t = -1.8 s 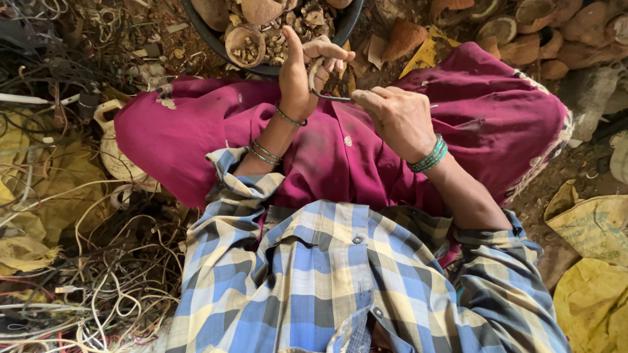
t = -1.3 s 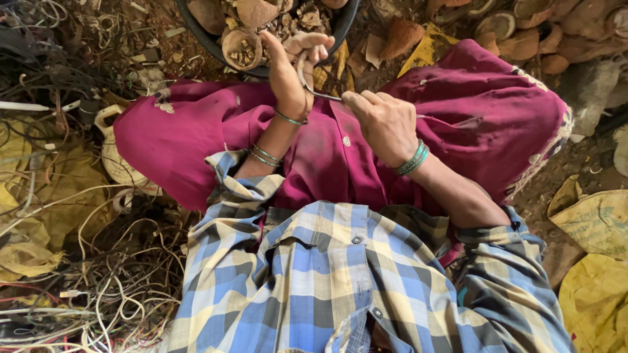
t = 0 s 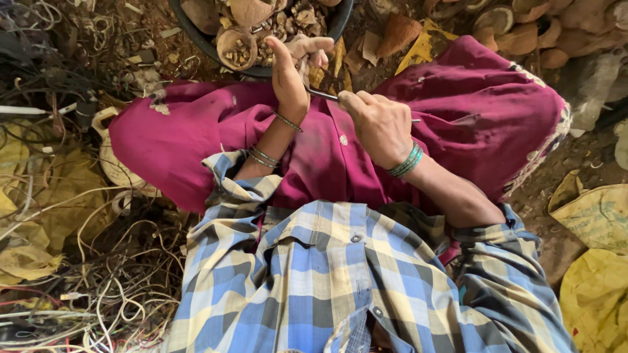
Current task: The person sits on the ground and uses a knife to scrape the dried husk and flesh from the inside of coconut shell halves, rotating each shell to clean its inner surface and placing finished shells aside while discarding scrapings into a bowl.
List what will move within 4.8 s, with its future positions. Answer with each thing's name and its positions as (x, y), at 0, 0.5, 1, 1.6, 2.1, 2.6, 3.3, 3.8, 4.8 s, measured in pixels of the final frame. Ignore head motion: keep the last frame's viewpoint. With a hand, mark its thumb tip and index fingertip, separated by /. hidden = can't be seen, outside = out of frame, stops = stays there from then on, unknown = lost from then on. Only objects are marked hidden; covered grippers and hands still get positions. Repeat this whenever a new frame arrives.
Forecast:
left hand: (266, 38)/(329, 45) (266, 31)/(335, 60) (266, 30)/(337, 59) (272, 38)/(332, 48) (256, 28)/(326, 48) (267, 27)/(338, 55) (253, 32)/(319, 39) (256, 22)/(311, 27) (270, 28)/(333, 46)
right hand: (345, 106)/(342, 98) (357, 102)/(350, 93) (356, 104)/(349, 93) (344, 104)/(343, 100) (348, 100)/(344, 91) (354, 104)/(346, 93) (343, 108)/(337, 93) (355, 98)/(350, 87) (352, 102)/(347, 93)

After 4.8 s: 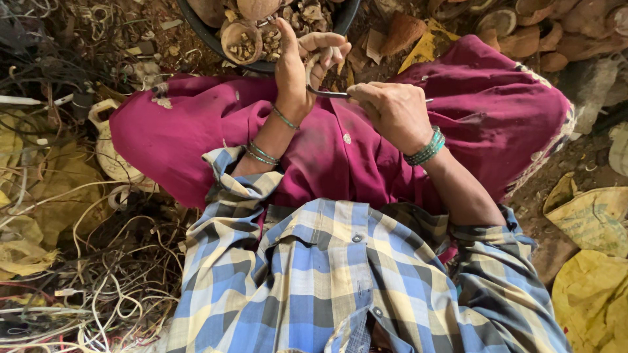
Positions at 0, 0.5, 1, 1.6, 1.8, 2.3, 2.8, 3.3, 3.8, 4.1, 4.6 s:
curved metal knife: (339, 95) (332, 93) (335, 95) (338, 76) (366, 60) (366, 47) (369, 85) (349, 141) (353, 142) (345, 140) (327, 127)
small pale coconut fragment: (311, 71) (298, 60) (306, 70) (296, 55) (306, 64) (338, 76) (324, 85) (320, 109) (322, 113) (318, 113) (310, 105)
left hand: (274, 24)/(338, 44) (255, 22)/(315, 29) (266, 26)/(328, 43) (266, 14)/(304, 1) (270, 19)/outside (302, 39)/(349, 25) (312, 66)/(333, 58) (305, 73)/(334, 92) (307, 69)/(327, 103) (285, 71)/(329, 106) (264, 77)/(311, 95)
right hand: (355, 101)/(351, 92) (347, 100)/(346, 91) (348, 99)/(347, 94) (357, 88)/(352, 82) (357, 76)/(365, 63) (359, 66)/(359, 62) (377, 111)/(364, 102) (367, 150)/(358, 139) (367, 148)/(364, 138) (370, 152)/(355, 135) (345, 136)/(340, 124)

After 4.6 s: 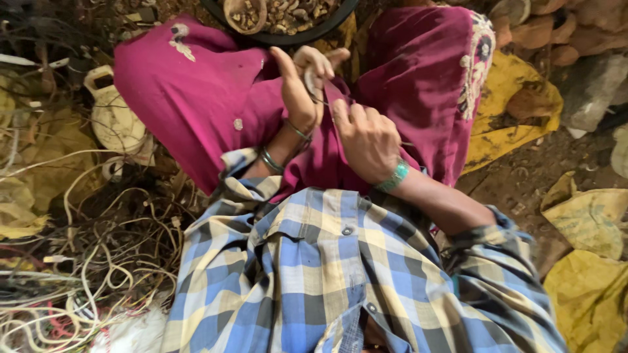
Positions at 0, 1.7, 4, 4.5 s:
curved metal knife: (329, 105) (297, 21) hidden hidden
right hand: (346, 116)/(343, 102) (309, 34)/(303, 12) outside (524, 85)/(513, 82)

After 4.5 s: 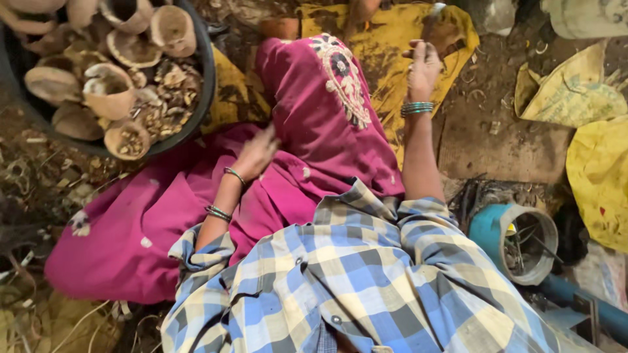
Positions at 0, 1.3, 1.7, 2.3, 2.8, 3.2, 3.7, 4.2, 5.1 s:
curved metal knife: hidden hidden hidden hidden (243, 96) (234, 103) (227, 170) (225, 169) (230, 150)
orange-brown coconut shell half: hidden hidden hidden outside (228, 130) (209, 126) (176, 145) (191, 135) (177, 142)
left hand: (280, 138)/(277, 115) (300, 161)/(303, 158) (302, 158)/(299, 159) (285, 106)/(282, 81) (168, 121)/(181, 90) (155, 121)/(176, 108) (125, 133)/(140, 131) (140, 127)/(160, 117) (138, 131)/(161, 114)

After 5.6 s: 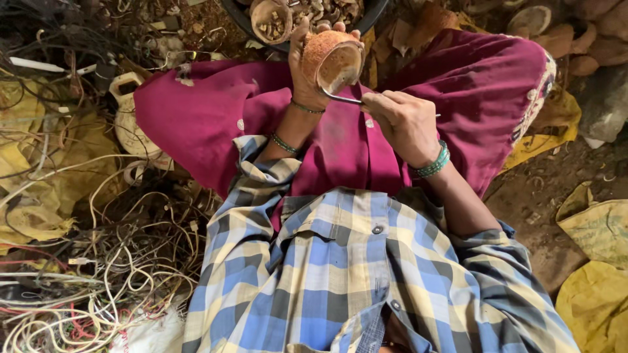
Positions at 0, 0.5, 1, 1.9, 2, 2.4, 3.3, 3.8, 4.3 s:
curved metal knife: (353, 101) (353, 96) (331, 52) (338, 78) (335, 78) (327, 67) (333, 65) (324, 68) (315, 48)
orange-brown coconut shell half: (333, 62) (337, 62) (285, 19) (325, 49) (324, 47) (309, 31) (303, 25) (321, 42) (302, 18)
left hand: (301, 27)/(320, 31) (318, 25)/(333, 30) outside (311, 6)/(325, 18) (309, 6)/(324, 18) outside/(297, 3) outside outside/(322, 11) outside
right hand: (365, 109)/(366, 98) (365, 105)/(365, 98) (340, 61)/(345, 61) (350, 78)/(352, 77) (352, 76)/(353, 78) (340, 70)/(342, 70) (344, 71)/(348, 65) (343, 71)/(347, 65) (327, 58)/(332, 54)

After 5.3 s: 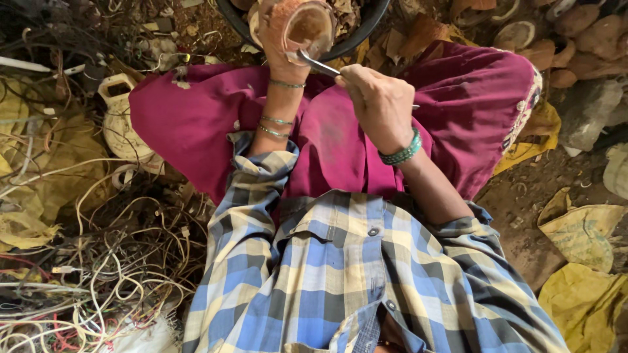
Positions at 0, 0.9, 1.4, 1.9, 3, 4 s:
curved metal knife: (328, 70) (323, 46) (338, 38) (324, 40) (313, 77) (316, 70)
orange-brown coconut shell half: (302, 29) (303, 28) (304, 18) (288, 13) (306, 43) (308, 33)
left hand: (270, 5)/outside (267, 1)/outside outside outside (285, 11)/(305, 6) (269, 1)/outside
right hand: (340, 79)/(344, 76) (331, 53)/(336, 58) (340, 38)/(342, 43) (339, 55)/(335, 43) (331, 87)/(327, 68) (326, 76)/(328, 70)

